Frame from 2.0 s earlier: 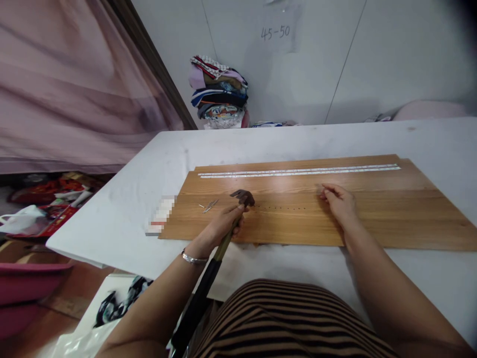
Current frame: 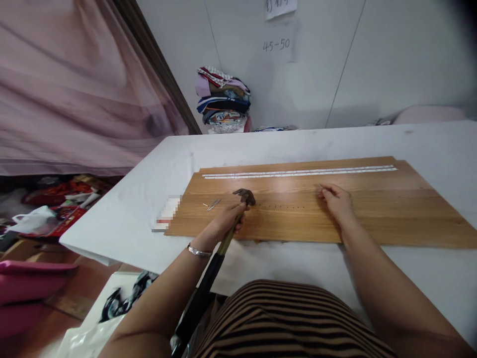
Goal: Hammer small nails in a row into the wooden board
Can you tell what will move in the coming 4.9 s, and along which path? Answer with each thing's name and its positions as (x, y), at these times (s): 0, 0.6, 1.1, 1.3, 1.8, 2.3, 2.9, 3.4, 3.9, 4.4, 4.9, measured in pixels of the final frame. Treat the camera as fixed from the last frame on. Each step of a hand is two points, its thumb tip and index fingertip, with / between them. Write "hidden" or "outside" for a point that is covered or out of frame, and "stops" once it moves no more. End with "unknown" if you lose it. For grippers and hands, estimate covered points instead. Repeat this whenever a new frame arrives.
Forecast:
claw hammer with yellow and black handle: (218, 256) (218, 255) (234, 235) (255, 228) (288, 232) (296, 243) (299, 246) (299, 244) (300, 242) (302, 240) (303, 238)
left hand: (246, 202)/(249, 209) (248, 200)/(249, 209) (243, 181)/(245, 188) (252, 174)/(254, 179) (268, 181)/(269, 193) (241, 204)/(244, 203) stops
right hand: (321, 188)/(318, 186) (320, 188)/(317, 185) (291, 200)/(287, 193) (269, 205)/(266, 200) (258, 199)/(266, 201) (260, 208)/(263, 206) (261, 210)/(258, 203) (262, 209)/(261, 205) (265, 208)/(262, 202) stops

